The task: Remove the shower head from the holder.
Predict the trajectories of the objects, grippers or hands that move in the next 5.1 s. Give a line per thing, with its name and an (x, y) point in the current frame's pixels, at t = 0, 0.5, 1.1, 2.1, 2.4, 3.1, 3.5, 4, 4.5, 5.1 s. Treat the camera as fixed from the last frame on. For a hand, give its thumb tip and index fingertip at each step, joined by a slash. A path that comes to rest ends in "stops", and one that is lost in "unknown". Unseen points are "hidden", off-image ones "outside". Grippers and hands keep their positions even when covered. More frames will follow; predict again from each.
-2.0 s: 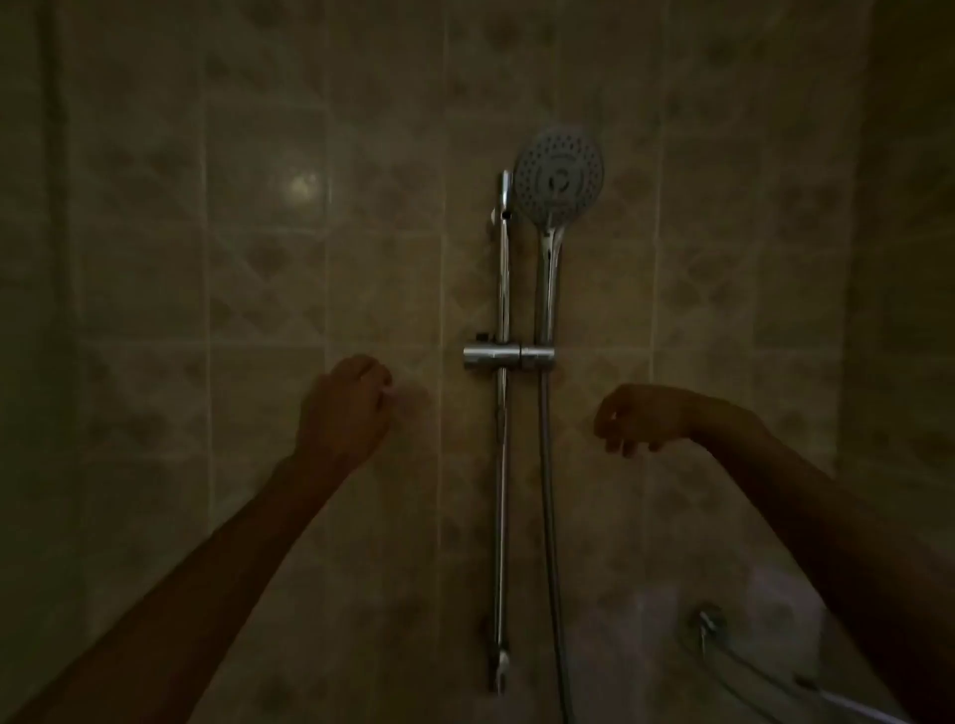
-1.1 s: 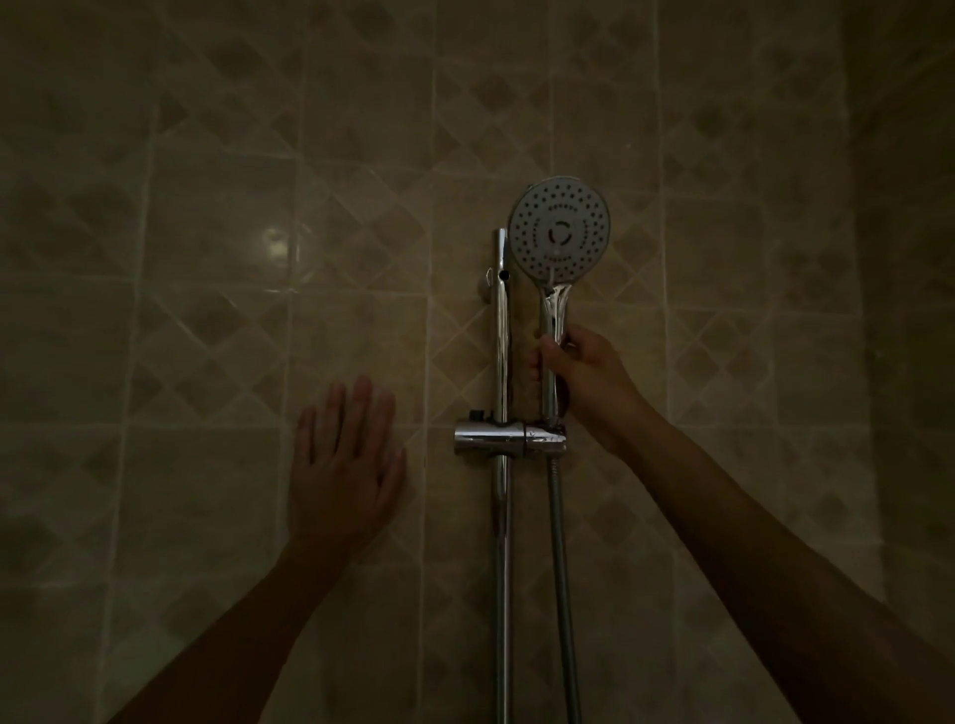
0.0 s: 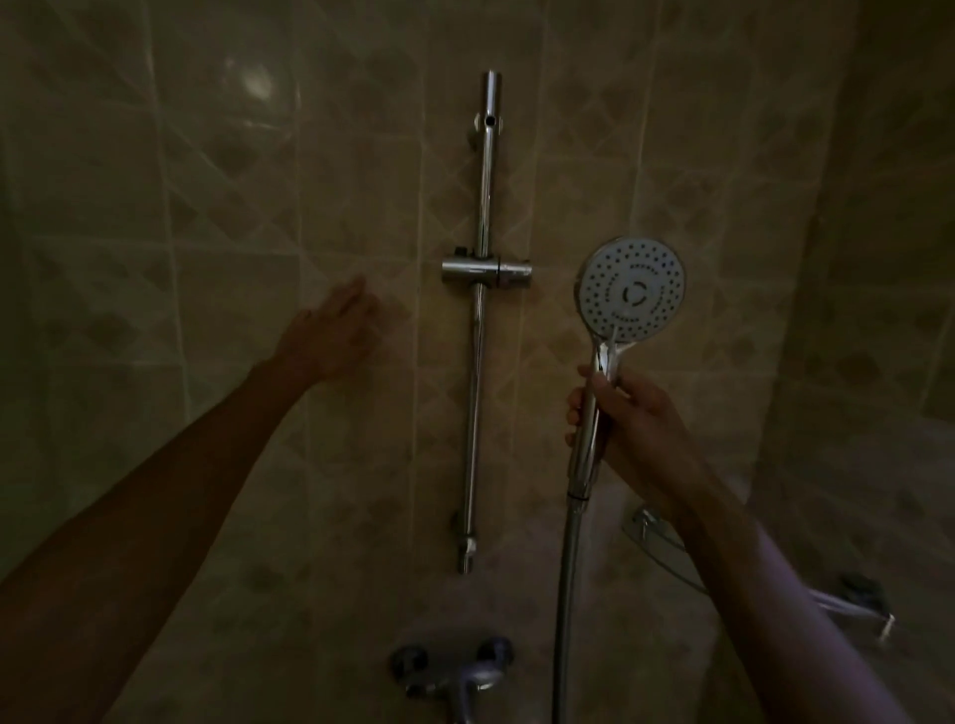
chrome handheld shower head: (613, 334) (556, 520) (532, 647) (538, 663) (533, 663) (530, 658) (549, 664) (547, 658) (560, 656) (575, 667)
flexible metal shower hose: (564, 620) outside outside outside outside outside outside outside outside outside
left hand: (369, 334)/(366, 295) (440, 648)/(454, 647) outside outside outside outside outside outside outside outside
right hand: (592, 376)/(572, 374) (532, 550)/(515, 555) (509, 671)/(491, 696) outside/(491, 723) outside outside/(504, 705) (514, 694)/(515, 687) (536, 717)/(524, 689) (546, 717)/(534, 693) (542, 720)/(534, 685)

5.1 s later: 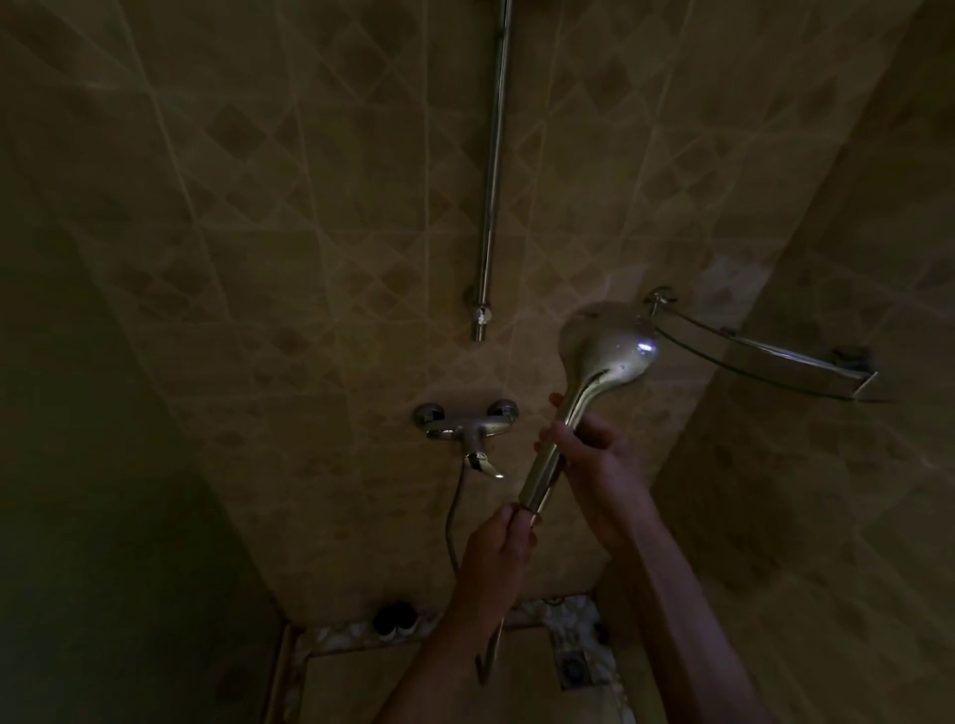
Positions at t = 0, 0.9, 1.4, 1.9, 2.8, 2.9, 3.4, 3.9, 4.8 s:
chrome handheld shower head: (585, 384) (583, 378) (586, 374) (592, 384) (579, 373) (576, 367) (598, 375) (608, 374) (582, 359)
flexible metal shower hose: (488, 666) (486, 658) (488, 651) (482, 651) (484, 640) (482, 640) (485, 632) (493, 631) (498, 624)
left hand: (526, 512)/(542, 529) (530, 508)/(540, 527) (523, 507)/(540, 520) (521, 503)/(538, 518) (517, 493)/(533, 509) (516, 492)/(532, 509) (523, 490)/(539, 503) (530, 485)/(547, 495) (522, 478)/(542, 487)
right hand: (549, 426)/(544, 404) (557, 419)/(546, 415) (560, 415)/(541, 411) (543, 419)/(542, 408) (542, 409)/(549, 407) (546, 408)/(545, 406) (541, 403)/(542, 397) (549, 407)/(563, 374) (551, 396)/(547, 389)

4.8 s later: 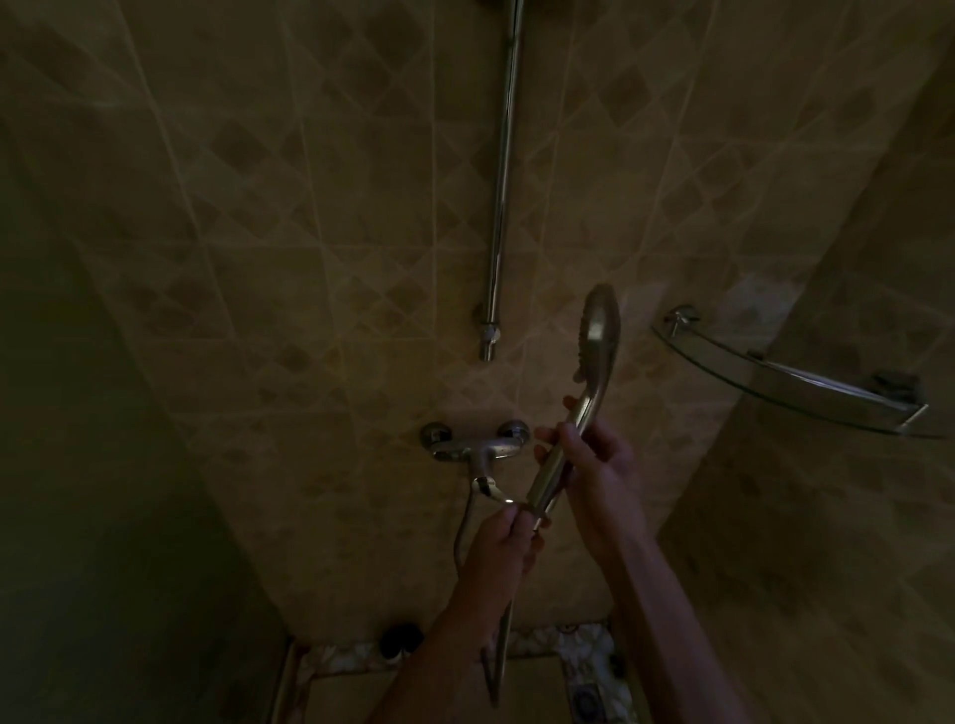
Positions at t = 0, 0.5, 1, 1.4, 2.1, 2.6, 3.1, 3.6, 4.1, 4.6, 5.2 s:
chrome handheld shower head: (595, 387) (605, 382) (622, 384) (627, 372) (634, 316) (657, 268) (742, 171) (817, 147) (820, 146) (784, 148) (712, 206)
flexible metal shower hose: (498, 681) (496, 676) (499, 681) (487, 701) (539, 582) (651, 410) (805, 217) (718, 149) (694, 139) (706, 147) (687, 186)
left hand: (529, 514)/(550, 525) (534, 508)/(554, 523) (532, 503)/(553, 516) (532, 512)/(552, 526) (539, 372)/(556, 378) (592, 260)/(600, 260) (649, 52)/(650, 50) outside outside outside (552, 153)/(562, 193)
right hand: (560, 427)/(556, 419) (567, 414)/(562, 404) (579, 419)/(578, 410) (592, 411)/(592, 393) (608, 350)/(624, 336) (662, 307)/(631, 305) (752, 194)/(711, 211) (819, 177)/(779, 176) (823, 175)/(784, 172) (788, 171)/(750, 171) (698, 221)/(673, 220)

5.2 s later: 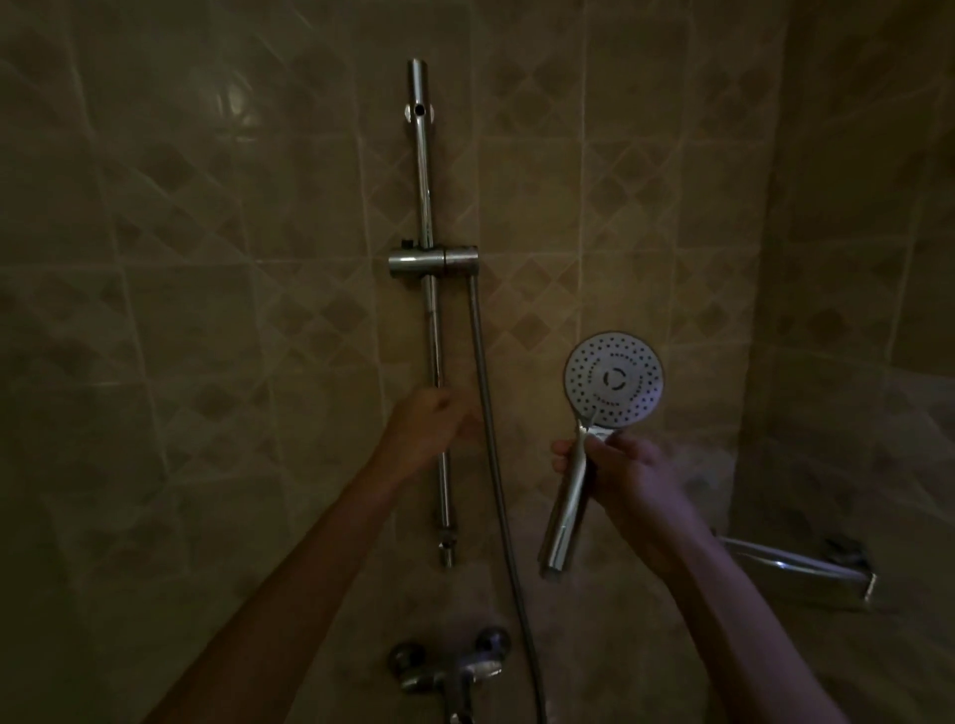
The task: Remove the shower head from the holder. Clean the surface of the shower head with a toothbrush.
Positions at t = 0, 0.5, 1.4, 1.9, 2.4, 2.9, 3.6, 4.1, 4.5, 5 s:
chrome handheld shower head: (597, 425) (520, 579) (541, 614) (575, 631) outside outside outside outside outside outside
white toothbrush with dark bristles: (754, 549) (754, 549) (757, 547) (726, 507) (665, 686) outside outside outside outside outside
left hand: (465, 392)/(478, 422) (524, 672)/(537, 677) (552, 712)/(558, 719) outside outside outside outside outside outside outside
right hand: (588, 439)/(570, 437) (520, 593)/(508, 583) (779, 553)/(776, 537) (750, 523)/(748, 522) (688, 711)/outside outside outside outside outside outside

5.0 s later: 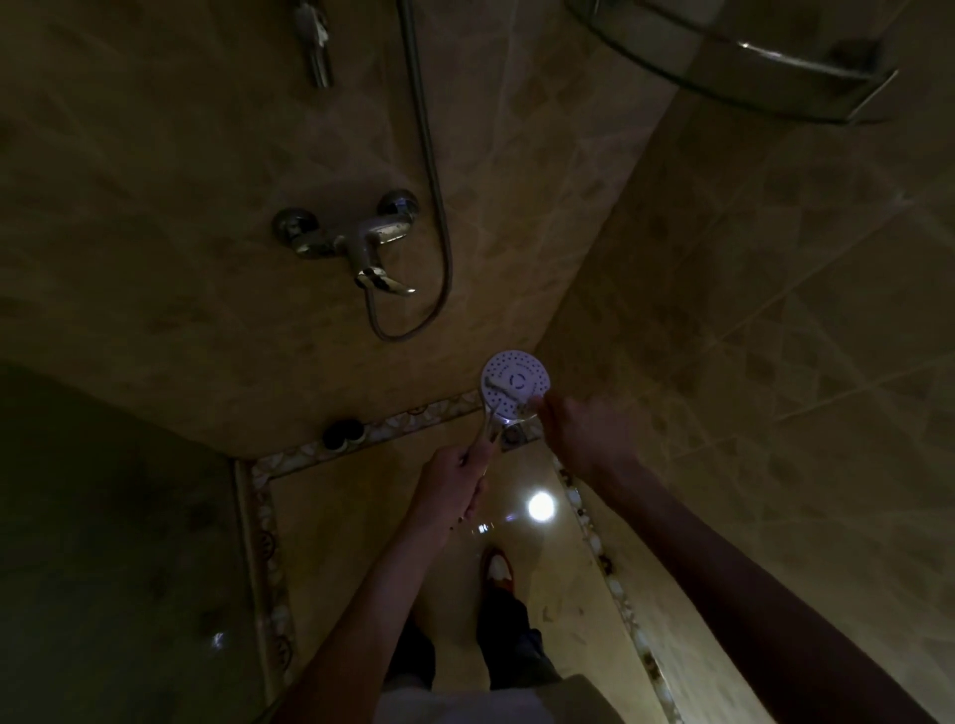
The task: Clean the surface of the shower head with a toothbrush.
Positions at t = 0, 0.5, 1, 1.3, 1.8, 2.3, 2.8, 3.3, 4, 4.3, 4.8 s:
chrome handheld shower head: (500, 419) (503, 423) (510, 429) (506, 437) (511, 429) (503, 424) (506, 426) (509, 425) (507, 415) (507, 408) (512, 397)
white toothbrush with dark bristles: (522, 400) (541, 377) (554, 380) (547, 390) (555, 378) (523, 411) (538, 390) (558, 371) (550, 379) (529, 404) (549, 360)
left hand: (490, 444)/(483, 476) (492, 450)/(486, 480) (500, 454)/(493, 485) (494, 460)/(488, 489) (500, 449)/(496, 477) (493, 450)/(490, 477) (491, 449)/(491, 476) (498, 447)/(494, 475) (494, 437)/(486, 466) (493, 432)/(486, 463) (497, 418)/(497, 448)
right hand: (535, 398)/(543, 401) (549, 377)/(565, 392) (562, 377)/(573, 388) (555, 390)/(571, 404) (557, 375)/(570, 393) (532, 410)/(546, 416) (548, 387)/(566, 399) (564, 368)/(577, 385) (556, 376)/(576, 394) (537, 397)/(554, 408) (560, 360)/(575, 375)

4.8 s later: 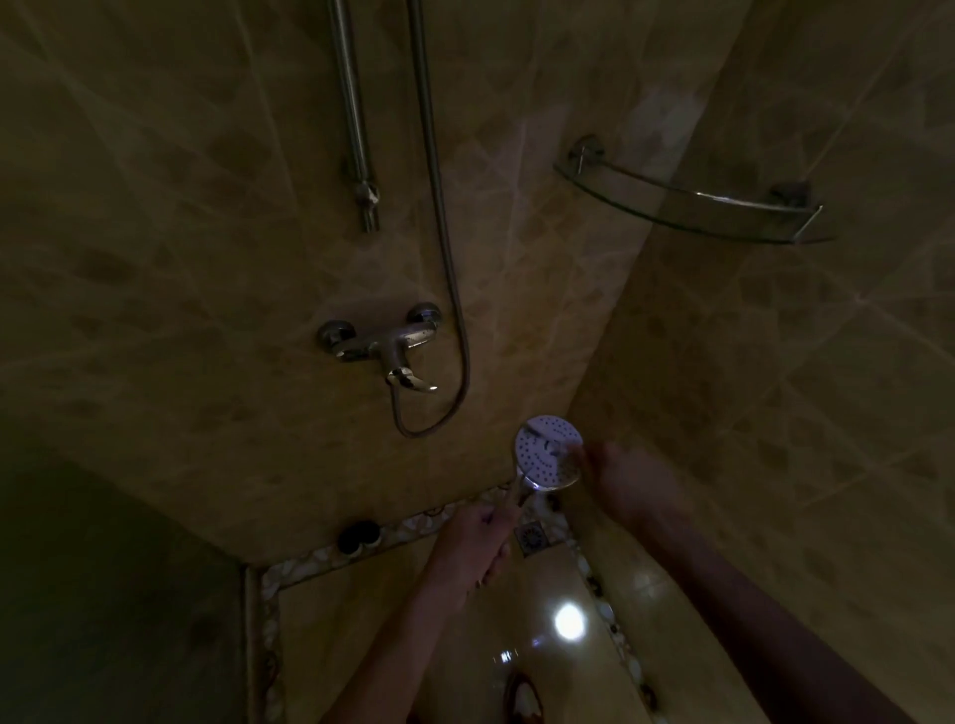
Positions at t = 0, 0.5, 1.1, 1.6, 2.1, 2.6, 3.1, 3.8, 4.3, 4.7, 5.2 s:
white toothbrush with dark bristles: (563, 446) (583, 432) (558, 469) (553, 455) (586, 427) (580, 450) (550, 481) (550, 459) (551, 470) (556, 477) (567, 479)
left hand: (516, 503)/(517, 534) (525, 500)/(519, 533) (520, 503)/(519, 534) (513, 495)/(509, 529) (509, 499)/(503, 534) (512, 508)/(509, 541) (520, 503)/(516, 540) (513, 496)/(508, 529) (508, 498)/(498, 529) (510, 501)/(501, 533) (513, 504)/(505, 537)
right hand: (572, 446)/(588, 461) (590, 433)/(605, 454) (569, 466)/(586, 475) (566, 455)/(580, 465) (594, 432)/(602, 442) (591, 453)/(599, 463) (560, 479)/(573, 480) (556, 453)/(571, 465) (557, 465)/(573, 473) (567, 476)/(585, 493) (578, 475)/(592, 495)

